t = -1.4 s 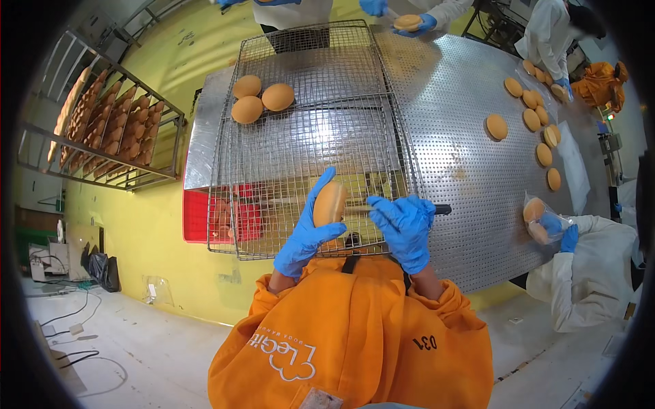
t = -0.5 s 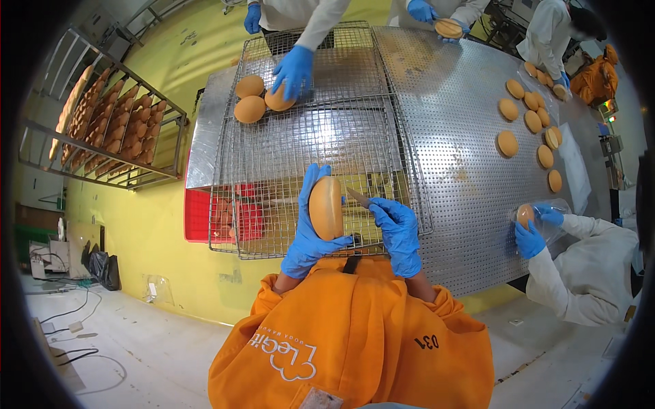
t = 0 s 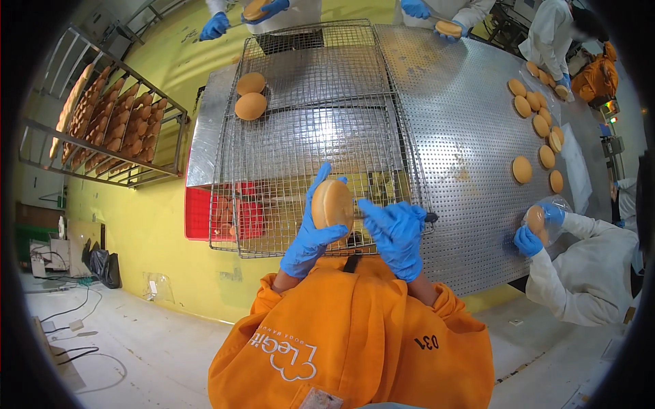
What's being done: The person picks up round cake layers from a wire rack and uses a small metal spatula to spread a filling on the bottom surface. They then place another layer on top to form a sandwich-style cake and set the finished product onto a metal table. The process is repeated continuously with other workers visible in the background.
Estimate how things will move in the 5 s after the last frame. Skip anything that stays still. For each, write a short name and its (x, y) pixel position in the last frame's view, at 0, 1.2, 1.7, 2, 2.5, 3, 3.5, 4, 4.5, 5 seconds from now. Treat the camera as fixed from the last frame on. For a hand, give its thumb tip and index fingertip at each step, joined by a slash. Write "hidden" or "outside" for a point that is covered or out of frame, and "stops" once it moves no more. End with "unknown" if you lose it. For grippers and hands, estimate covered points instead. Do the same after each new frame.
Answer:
small metal knife with black handle: (384, 215) (372, 216) (370, 225) (375, 218) (390, 222) (403, 254) (373, 223) (393, 170) (376, 194) (363, 222)
round golden cake: (333, 207) (337, 206) (326, 204) (332, 202) (362, 162) (513, 130) stops
round golden cake: (251, 106) (251, 106) (251, 106) (251, 106) (251, 106) (254, 104) (292, 164) (363, 170) (328, 206) (333, 213)
left hand: (347, 231)/(327, 170) (362, 237)/(309, 172) (291, 205)/(310, 173) (302, 204)/(313, 174) (343, 191)/(359, 180) (274, 111)/(258, 88) (294, 157)/(297, 141) (369, 245)/(376, 206) (299, 186)/(342, 170) (311, 190)/(338, 178)
right hand: (364, 220)/(362, 203) (358, 217)/(359, 194) (353, 223)/(356, 207) (356, 208)/(361, 204) (393, 179)/(386, 187) (406, 214)/(397, 215) (360, 199)/(359, 181) (398, 155)/(351, 161) (376, 185)/(376, 197) (348, 223)/(367, 227)

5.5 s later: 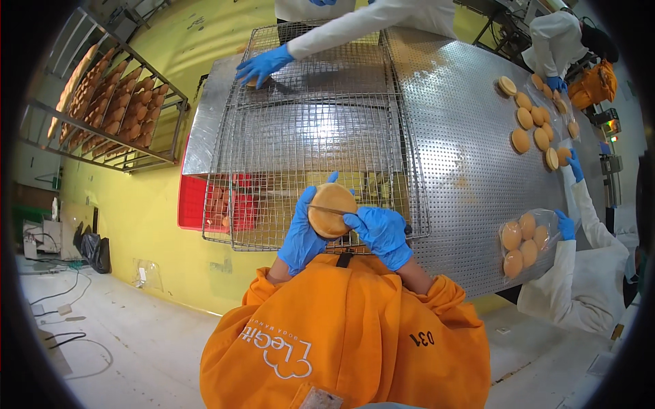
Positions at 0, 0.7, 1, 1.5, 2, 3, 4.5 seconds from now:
small metal knife with black handle: (358, 217) (364, 215) (357, 212) (363, 215) (359, 220) (352, 229) (388, 199)
round golden cake: (333, 210) (318, 203) (325, 207) (322, 203) (333, 211) (326, 212) (309, 206)
left hand: (309, 186)/(335, 178) (314, 209)/(305, 166) (298, 207)/(311, 166) (319, 209)/(308, 167) (322, 221)/(325, 169) (318, 231)/(324, 170) (320, 235)/(324, 174)
right hand: (351, 212)/(368, 219) (349, 210)/(364, 219) (345, 213)/(361, 220) (347, 213)/(361, 221) (347, 217)/(364, 224) (338, 225)/(355, 227) (372, 197)/(394, 204)

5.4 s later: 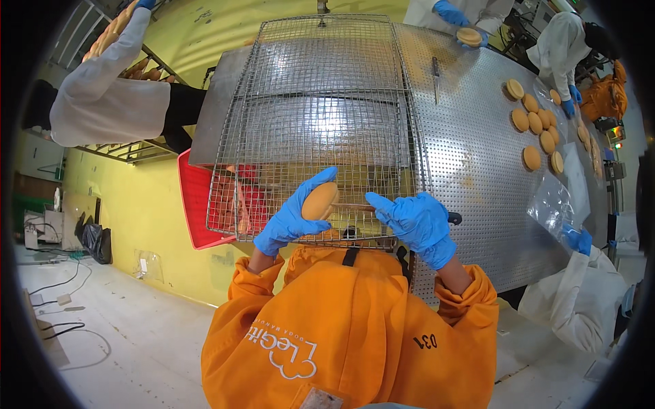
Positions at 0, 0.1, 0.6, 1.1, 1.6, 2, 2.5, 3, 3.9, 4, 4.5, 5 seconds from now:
small metal knife with black handle: (394, 211) (397, 204) (394, 211) (391, 181) (382, 189) (354, 223) (378, 242) (445, 216) (434, 231) (428, 234) (277, 252) (222, 286)
round golden cake: (319, 201) (319, 203) (319, 202) (316, 195) (320, 195) (311, 193) (366, 198) hidden hidden hidden hidden hidden
round golden cake: hidden hidden hidden hidden hidden hidden (286, 15) (286, 15) (344, 194) (353, 199) (229, 233) (177, 310)
left hand: (331, 227)/(332, 172) (329, 228)/(332, 173) (329, 228)/(333, 175) (271, 185)/(326, 161) (291, 184)/(319, 162) (285, 191)/(301, 163) (350, 196)/(353, 177) (360, 202)/(371, 195) (354, 215)/(362, 177) (363, 217)/(366, 174) (195, 236)/(222, 196) (170, 313)/(174, 288)
right hand: (380, 213)/(374, 195) (381, 211)/(376, 193) (379, 212)/(370, 194) (393, 190)/(391, 164) (371, 197)/(366, 172) (352, 213)/(350, 200) (368, 197)/(368, 187) (461, 190)/(451, 183) (448, 205)/(436, 200) (448, 206)/(430, 203) (268, 242)/(280, 244) (209, 293)/(217, 286)

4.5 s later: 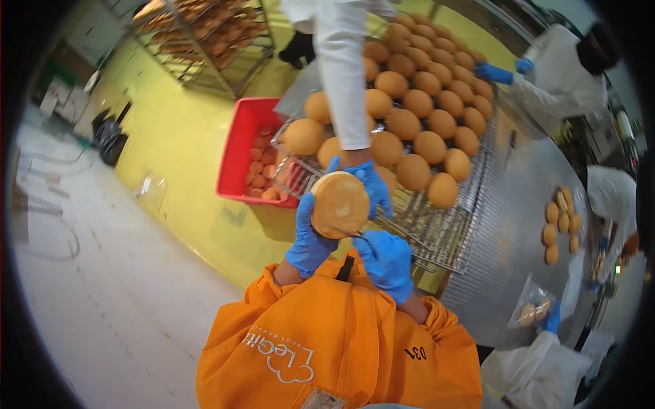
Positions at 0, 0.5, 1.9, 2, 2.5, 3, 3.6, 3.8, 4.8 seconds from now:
small metal knife with black handle: (368, 242) (266, 250) (488, 246) (482, 244) (347, 211) (266, 230) (286, 228) (282, 227) (438, 271)
round golden cake: (339, 204) (204, 257) (522, 218) (528, 215) hidden hidden hidden hidden hidden
round golden cake: (381, 182) (381, 182) (396, 206) (399, 205) (303, 194) (226, 237) (197, 246) (212, 244) (480, 231)
left hand: (303, 191)/(337, 165) (186, 255)/(201, 230) (402, 227)/(407, 185) (399, 215)/(400, 182) (273, 184)/(301, 167) (216, 235)/(229, 215) (197, 244)/(211, 220) (208, 233)/(230, 213) (436, 233)/(439, 194)
right hand: (367, 230)/(373, 235) (246, 252)/(259, 248) (521, 233)/(503, 221) (512, 225)/(491, 216) (329, 204)/(341, 209) (250, 235)/(262, 234) (263, 234)/(274, 236) (267, 229)/(279, 232) (454, 235)/(458, 225)

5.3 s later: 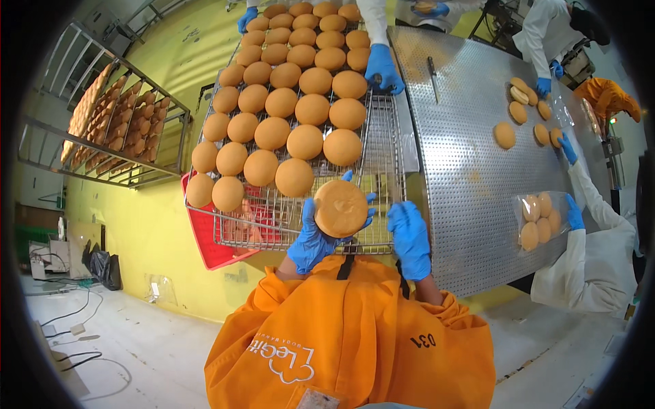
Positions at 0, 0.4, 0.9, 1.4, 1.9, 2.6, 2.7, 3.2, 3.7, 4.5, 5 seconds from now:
small metal knife with black handle: (399, 220) (368, 248) (374, 244) (375, 254) (386, 251) (389, 240) (380, 251) (435, 216) (349, 247) (317, 249) (381, 240)
round golden cake: (340, 209) (327, 213) (338, 217) (328, 216) (331, 223) (348, 236) (356, 239) (442, 167) hidden hidden hidden
round golden cake: (228, 194) (228, 194) (228, 194) (228, 194) (228, 194) (228, 194) (228, 194) (281, 210) (300, 230) (273, 245) (348, 190)
left hand: (309, 196)/(347, 174) (298, 210)/(317, 178) (308, 211)/(330, 180) (309, 226)/(313, 177) (309, 228)/(322, 183) (325, 229)/(347, 198) (336, 228)/(355, 204) (317, 212)/(288, 176) (263, 220)/(305, 193) (253, 242)/(275, 221) (304, 219)/(288, 192)
right hand: (392, 212)/(386, 212) (355, 238)/(365, 243) (352, 233)/(370, 239) (365, 247)/(379, 255) (370, 253)/(384, 261) (373, 245)/(386, 253) (373, 242)/(384, 247) (455, 182)/(439, 177) (333, 239)/(340, 236) (307, 248)/(303, 245) (383, 183)/(373, 188)

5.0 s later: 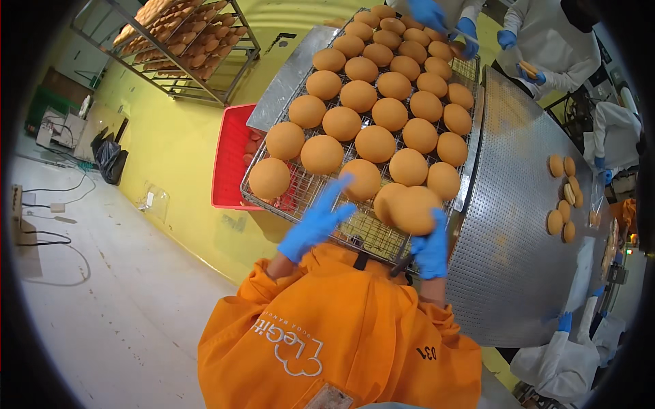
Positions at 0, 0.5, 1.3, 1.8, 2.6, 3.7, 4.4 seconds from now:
small metal knife with black handle: (405, 262) (411, 238) (330, 228) (316, 218) (255, 250) (232, 221) (212, 232)
round golden cake: (416, 210) (545, 203) (545, 203) (545, 203) hidden hidden hidden
round golden cake: (269, 178) (285, 190) (281, 218) (275, 223) (216, 235) (173, 242) (174, 257)
left hand: (352, 211)/(346, 177) (246, 181)/(294, 154) (255, 216)/(270, 192) (273, 233)/(255, 190) (212, 248)/(206, 203) (152, 262)/(172, 218) (193, 280)/(157, 229)
right hand: (434, 213)/(421, 211) (410, 207)/(402, 208) (304, 224)/(300, 220) (310, 225)/(310, 226) (235, 230)/(250, 231) (233, 228)/(228, 216) (214, 238)/(208, 226)

